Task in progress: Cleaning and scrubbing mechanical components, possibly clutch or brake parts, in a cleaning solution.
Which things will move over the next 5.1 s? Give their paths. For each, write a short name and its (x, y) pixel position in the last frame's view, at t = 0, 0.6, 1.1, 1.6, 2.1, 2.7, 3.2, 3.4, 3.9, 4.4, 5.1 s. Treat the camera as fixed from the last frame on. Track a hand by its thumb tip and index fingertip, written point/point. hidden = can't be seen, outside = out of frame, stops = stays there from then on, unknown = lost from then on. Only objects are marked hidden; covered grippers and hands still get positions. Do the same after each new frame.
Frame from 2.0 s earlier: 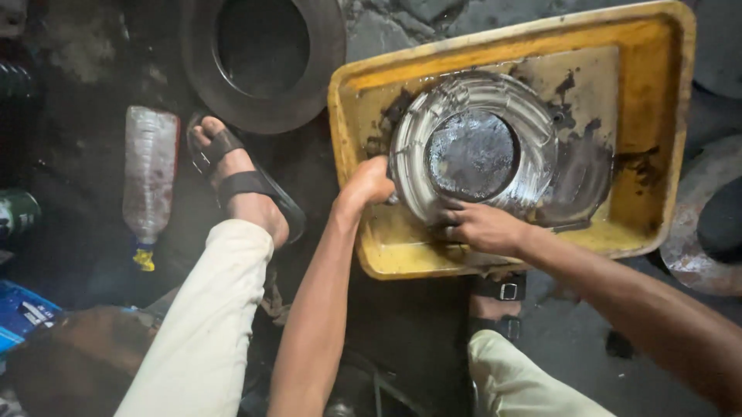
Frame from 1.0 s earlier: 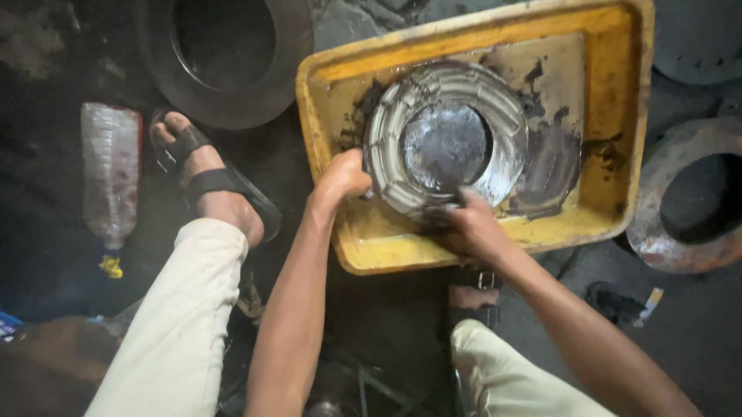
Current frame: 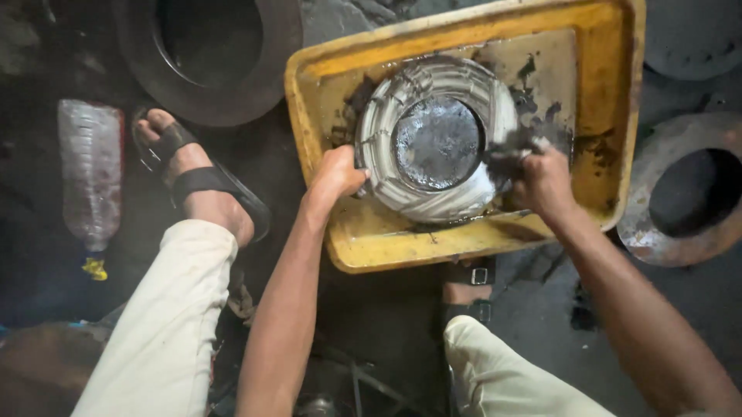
dark greasy scrubbing pad: (507, 166) (511, 157) (552, 109) (553, 127) (512, 113) (451, 102) (440, 95) (470, 88) (437, 81) (423, 84) (415, 105)
left hand: (368, 177)/(358, 167) (369, 174)/(358, 166) (369, 173)/(355, 165) (368, 173)/(355, 164) (369, 173)/(356, 165) (365, 174)/(358, 168) (372, 176)/(363, 173) (379, 175)/(374, 171) (370, 173)/(368, 166) stops
right hand: (513, 168)/(504, 157) (520, 170)/(512, 155) (539, 124)/(538, 101) (556, 136)/(549, 118) (507, 114)/(511, 103) (447, 117)/(451, 114) (395, 131)/(396, 127) (431, 124)/(437, 127) (422, 109)/(428, 112) (402, 101)/(408, 109) (406, 127)/(409, 124)

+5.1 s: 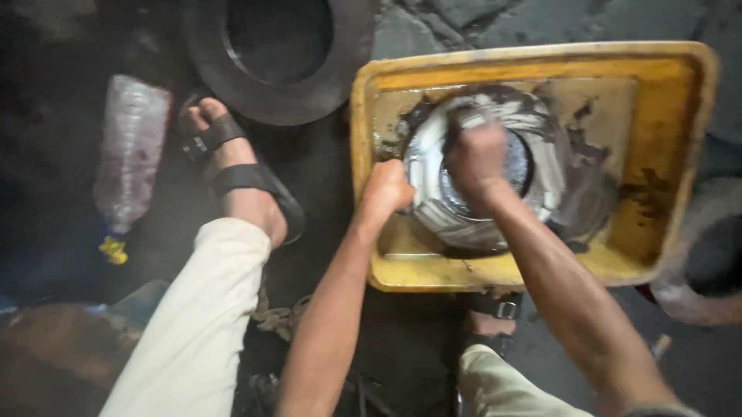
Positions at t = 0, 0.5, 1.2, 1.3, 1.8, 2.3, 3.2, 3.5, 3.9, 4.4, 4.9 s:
dark greasy scrubbing pad: (461, 125) (469, 126) (457, 139) (459, 129) (450, 134) (443, 134) (431, 180) (428, 149) (425, 145) (429, 131) (433, 136)
left hand: (403, 185)/(400, 179) (403, 184)/(399, 178) (403, 185)/(396, 178) (403, 185)/(395, 178) (402, 183)/(397, 176) (404, 184)/(397, 176) (399, 200)/(393, 190) (393, 192)/(389, 183) (400, 180)/(387, 173) (399, 182)/(394, 172) (409, 186)/(400, 176)
right hand: (450, 146)/(452, 143) (457, 157)/(457, 150) (444, 153)/(438, 139) (453, 152)/(449, 136) (440, 147)/(435, 133) (435, 154)/(430, 138) (428, 192)/(414, 180) (426, 172)/(409, 154) (420, 181)/(411, 162) (431, 171)/(417, 156) (432, 169)/(418, 154)

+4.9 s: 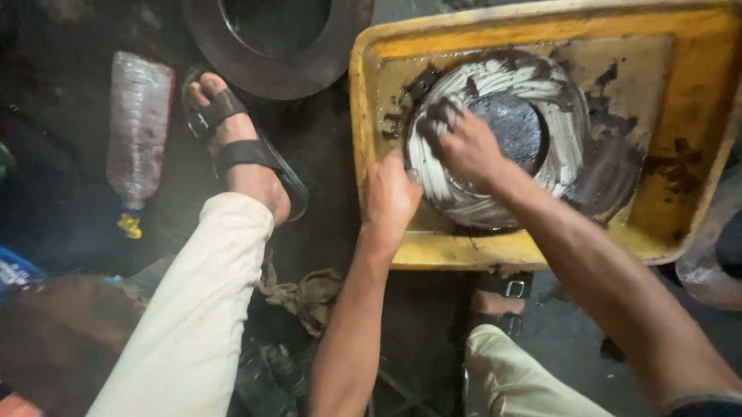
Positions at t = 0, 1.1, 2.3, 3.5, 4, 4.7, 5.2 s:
dark greasy scrubbing pad: (437, 118) (437, 160) (440, 172) (437, 175) (438, 168) (462, 97) (471, 95)
left hand: (411, 170)/(402, 159) (407, 176)/(407, 172) (407, 158)/(399, 155) (402, 150)/(387, 131) (399, 151)/(387, 131) (384, 144)/(383, 127) (379, 147)/(377, 127)
right hand: (436, 153)/(421, 136) (432, 177)/(423, 160) (430, 184)/(425, 166) (429, 188)/(422, 164) (438, 186)/(425, 167) (455, 122)/(450, 110) (466, 113)/(466, 107)

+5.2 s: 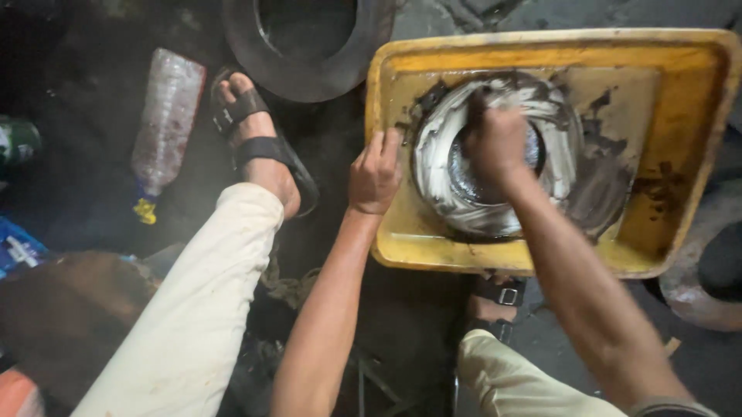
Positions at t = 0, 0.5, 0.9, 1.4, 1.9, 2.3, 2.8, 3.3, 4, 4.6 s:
dark greasy scrubbing pad: (481, 107) (521, 100) (550, 96) (562, 156) (560, 203) (578, 161) (553, 196) (512, 219) (547, 212) (463, 217)
right hand: (475, 122)/(476, 117) (514, 103)/(514, 104) (543, 106)/(546, 103) (564, 147)/(560, 140) (562, 189)/(559, 180) (569, 165)/(568, 155) (553, 200)/(557, 181) (517, 217)/(524, 211) (530, 213)/(531, 212) (466, 241)/(472, 227)

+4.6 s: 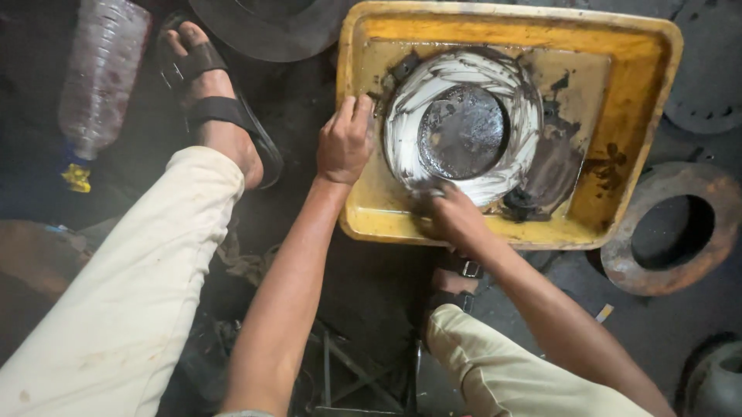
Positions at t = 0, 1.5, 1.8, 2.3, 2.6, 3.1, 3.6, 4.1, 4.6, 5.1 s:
dark greasy scrubbing pad: (428, 198) (483, 203) (485, 204) (435, 185) (458, 195) (435, 190) (431, 178) (492, 187) (519, 205) (562, 165)
right hand: (430, 222)/(436, 209) (491, 223)/(482, 212) (494, 225)/(488, 213) (444, 201)/(429, 185) (466, 208)/(449, 193) (434, 206)/(429, 188) (436, 193)/(426, 178) (491, 195)/(494, 185) (525, 216)/(526, 199) (550, 181)/(555, 172)

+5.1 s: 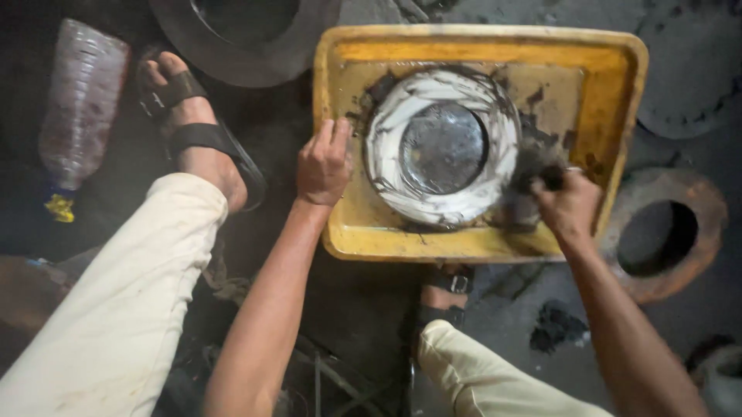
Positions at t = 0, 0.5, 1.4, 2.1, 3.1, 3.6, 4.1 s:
dark greasy scrubbing pad: (545, 176) (454, 80) (448, 216) (452, 218) (446, 216) (481, 199) (517, 116)
right hand: (534, 191)/(539, 182) (444, 88)/(445, 92) (455, 231)/(439, 224) (454, 241)/(434, 233) (463, 225)/(461, 215) (479, 202)/(471, 190) (508, 129)/(498, 116)

